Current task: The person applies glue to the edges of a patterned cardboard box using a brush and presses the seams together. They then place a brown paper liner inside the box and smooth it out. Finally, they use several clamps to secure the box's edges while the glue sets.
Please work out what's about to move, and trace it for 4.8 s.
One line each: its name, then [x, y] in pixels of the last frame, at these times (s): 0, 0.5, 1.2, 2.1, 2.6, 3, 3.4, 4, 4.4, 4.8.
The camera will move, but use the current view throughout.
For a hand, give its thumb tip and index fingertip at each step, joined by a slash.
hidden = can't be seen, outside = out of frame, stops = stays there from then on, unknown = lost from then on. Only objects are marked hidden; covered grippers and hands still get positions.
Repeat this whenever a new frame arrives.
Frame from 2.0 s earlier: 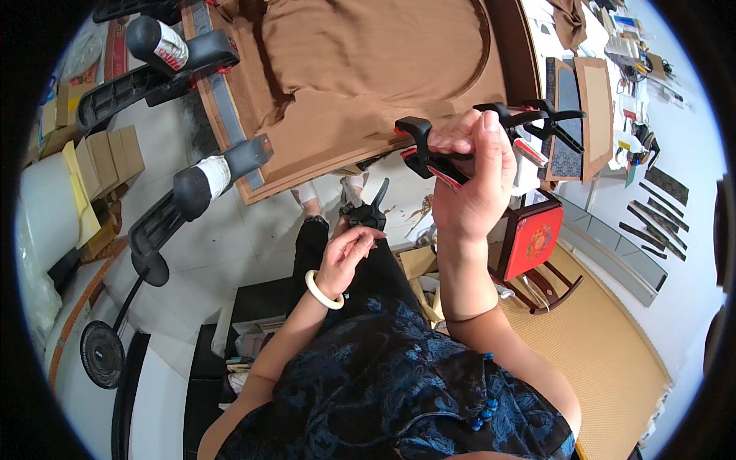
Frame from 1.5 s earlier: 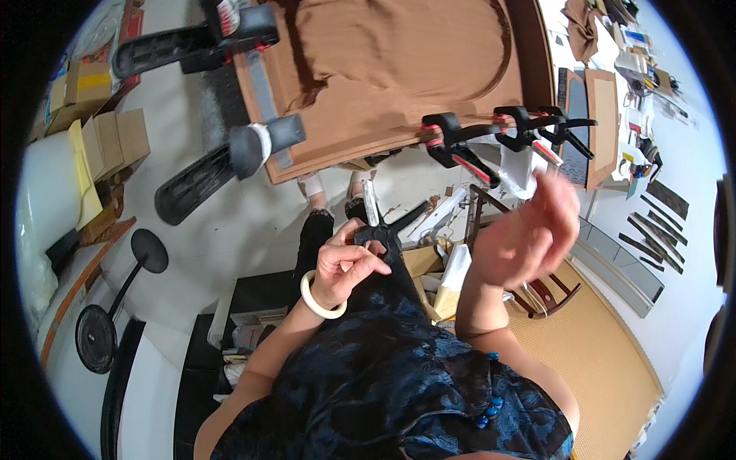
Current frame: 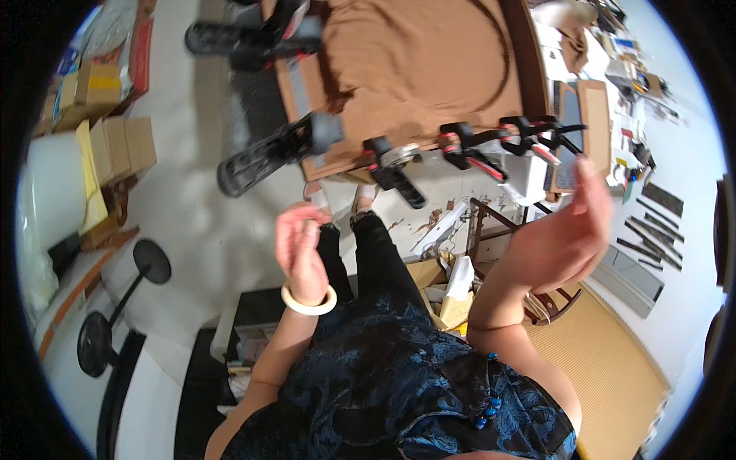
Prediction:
brown fabric-lined box: [408, 69] [408, 69] [411, 55] [416, 47] [408, 53] [409, 56] [413, 51] [413, 68] [406, 45] [410, 86]
black spring clamp with red-striped handle: [465, 147] [465, 147] [465, 147] [465, 147] [465, 147] [465, 147] [465, 147] [359, 164] outside hidden
black spring clamp with worn pale handle: [388, 167] [388, 167] [388, 167] [388, 167] [388, 167] [388, 167] [388, 167] [259, 125] hidden hidden
left hand: [308, 225]/[314, 210] [284, 178]/[281, 153] [287, 191]/[289, 174] [281, 190]/[283, 171] [280, 193]/[281, 173] [284, 188]/[280, 172] [276, 174]/[288, 154] [211, 82]/[234, 70] outside [216, 185]/[233, 169]
right hand: [583, 221]/[581, 156] [549, 25]/[543, 13] [342, 134]/[341, 116] [329, 128]/[334, 117] [357, 145]/[355, 140] [549, 39]/[542, 46] [607, 85]/[597, 91] [528, 105]/[524, 96] [448, 141]/[445, 143] [440, 176]/[424, 178]

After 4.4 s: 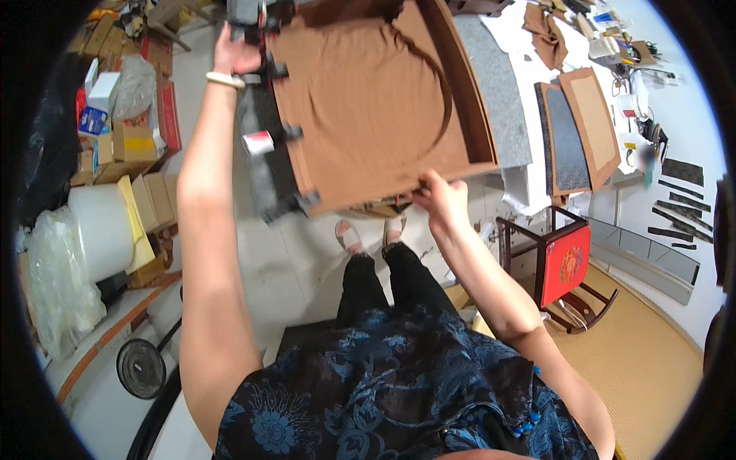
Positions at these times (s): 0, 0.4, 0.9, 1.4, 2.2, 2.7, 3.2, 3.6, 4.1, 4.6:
brown fabric-lined box: [370, 98] [365, 118] stops
black spring clamp with red-striped handle: [269, 70] hidden hidden hidden hidden hidden hidden [253, 62] stops
black spring clamp with red and white label: hidden hidden hidden hidden [358, 215] [368, 245] [377, 264] [404, 251] [400, 244] [398, 245]
black spring clamp with red tips: hidden hidden hidden hidden hidden hidden [395, 247] [439, 247] [479, 172] [475, 166]
left hand: [231, 23]/[267, 20] [247, 235]/[260, 221] [342, 260]/[346, 256] [371, 246]/[376, 242] [353, 229]/[346, 226] [364, 237]/[361, 233] [388, 258]/[384, 250] [428, 245]/[417, 233] [424, 239]/[419, 220] [394, 222]/[410, 222]
right hand: [422, 171]/[424, 172] [429, 202]/[418, 206] [378, 213]/[379, 214] [369, 198]/[365, 193] [356, 230]/[352, 213] [361, 165]/[365, 158] [400, 283]/[395, 250] [477, 227]/[445, 222] [523, 142]/[500, 161] [517, 183]/[518, 164]

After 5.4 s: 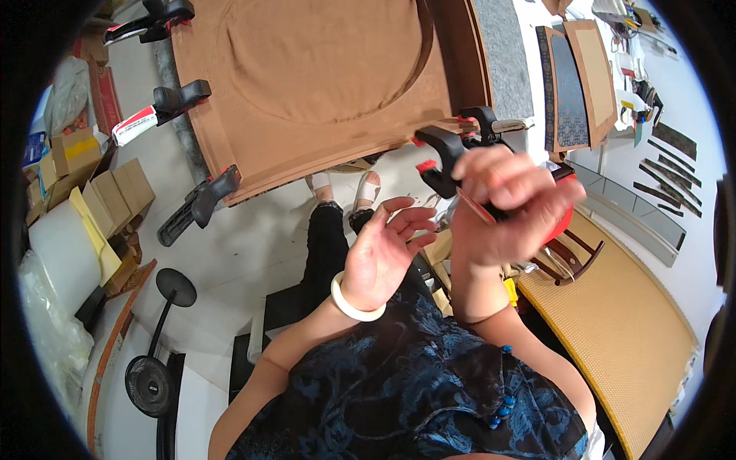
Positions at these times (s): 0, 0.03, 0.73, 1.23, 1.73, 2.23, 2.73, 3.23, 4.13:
black spring clamp with red and white label: [450, 167] [444, 163] [456, 120] stops
bunch of black spring clamps with white labels: hidden hidden hidden hidden hidden [368, 139] [383, 134] [396, 170] [369, 291]
left hand: [377, 212]/[411, 202] [377, 213]/[409, 203] [341, 236]/[362, 226] [341, 246]/[348, 239] [348, 256]/[355, 250] [346, 237]/[351, 232] [354, 216]/[357, 213] [351, 209]/[346, 199] [337, 261]/[378, 267]
right hand: [576, 200]/[496, 204] [575, 186]/[496, 192] [476, 249]/[474, 213] [385, 143]/[389, 143] [366, 160]/[357, 148] [364, 146]/[369, 133] [377, 128]/[387, 130] [399, 162]/[400, 167] [425, 357]/[436, 223]

